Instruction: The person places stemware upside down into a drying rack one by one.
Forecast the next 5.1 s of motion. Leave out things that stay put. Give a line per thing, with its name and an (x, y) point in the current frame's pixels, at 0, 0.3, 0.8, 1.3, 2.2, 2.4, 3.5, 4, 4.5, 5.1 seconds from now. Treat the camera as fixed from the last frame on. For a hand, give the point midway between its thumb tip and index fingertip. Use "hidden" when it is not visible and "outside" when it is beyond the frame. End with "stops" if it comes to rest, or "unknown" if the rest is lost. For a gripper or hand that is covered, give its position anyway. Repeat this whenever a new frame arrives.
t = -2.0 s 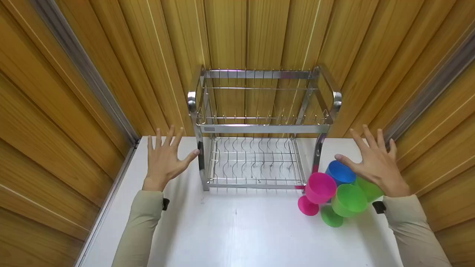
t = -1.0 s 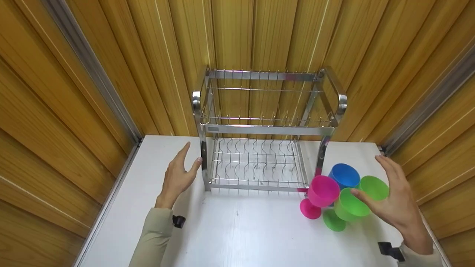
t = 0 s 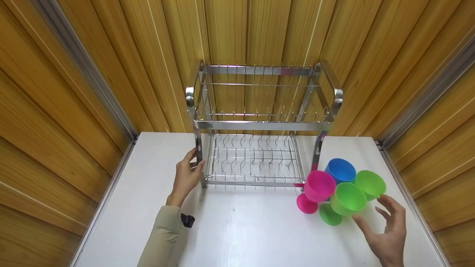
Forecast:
green plastic goblet: (344, 202) (344, 202) (344, 202) (345, 202) (347, 203) (350, 204) (359, 190) (343, 177) (329, 169) (308, 168)
left hand: (205, 157) (206, 158) (207, 160) (207, 160) (207, 160) (207, 160) (205, 155) (223, 154) (236, 156) (251, 161)
right hand: (373, 210) (364, 213) (352, 212) (349, 209) (352, 209) (354, 209) (364, 195) (349, 181) (334, 174) (310, 172)

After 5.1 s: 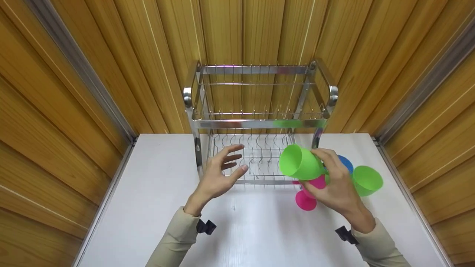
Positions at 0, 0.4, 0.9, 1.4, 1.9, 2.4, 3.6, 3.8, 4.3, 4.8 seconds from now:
green plastic goblet: (306, 165) (294, 167) (285, 172) (283, 171) (282, 171) (279, 170) (270, 166) (271, 166) (274, 164) (278, 165)
left hand: (250, 159) (260, 165) (268, 170) (271, 171) (269, 171) (266, 171) (254, 169) (254, 169) (257, 167) (261, 167)
right hand: (308, 169) (297, 173) (286, 176) (281, 177) (277, 177) (280, 177) (280, 191) (282, 186) (288, 169) (287, 164)

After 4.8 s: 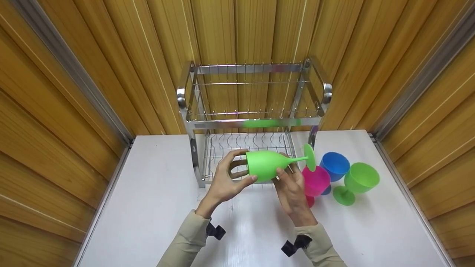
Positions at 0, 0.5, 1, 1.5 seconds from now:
green plastic goblet: (274, 164) (275, 162) (276, 157) (284, 142)
left hand: (257, 166) (258, 165) (236, 164) (208, 157)
right hand: (283, 163) (282, 161) (283, 156) (291, 141)

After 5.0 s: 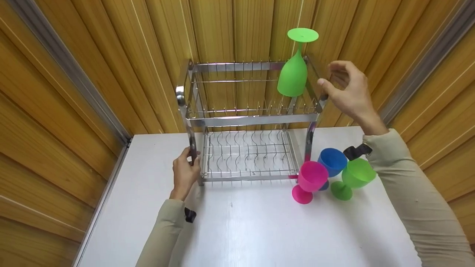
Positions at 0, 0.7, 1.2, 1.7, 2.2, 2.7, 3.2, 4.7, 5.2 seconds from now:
right hand: (328, 76) (359, 120) (363, 149) (369, 165) (363, 176) (357, 180) (359, 180) (364, 174) (358, 174)

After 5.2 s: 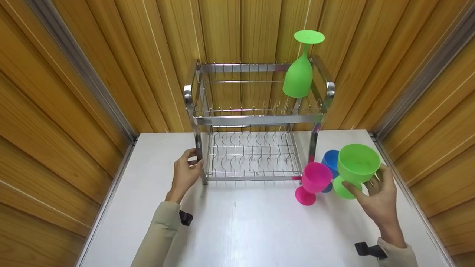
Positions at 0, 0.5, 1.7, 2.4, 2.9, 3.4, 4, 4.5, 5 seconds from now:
green plastic goblet: (355, 168) (342, 170) (301, 167) (289, 169) (284, 171) (282, 172) (272, 163) (272, 161) (280, 164)
left hand: (205, 157) (207, 159) (255, 168) (269, 170) (274, 173) (273, 174) (260, 166) (259, 165) (265, 169)
right hand: (360, 176) (347, 176) (308, 172) (294, 175) (289, 176) (286, 178) (288, 182) (288, 182) (291, 170)

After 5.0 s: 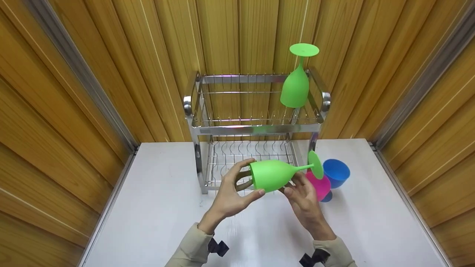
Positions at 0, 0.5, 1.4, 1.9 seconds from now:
green plastic goblet: (278, 174) (281, 175) (287, 152) (288, 129)
left hand: (263, 178) (267, 179) (240, 172) (217, 167)
right hand: (289, 179) (292, 175) (297, 149) (298, 127)

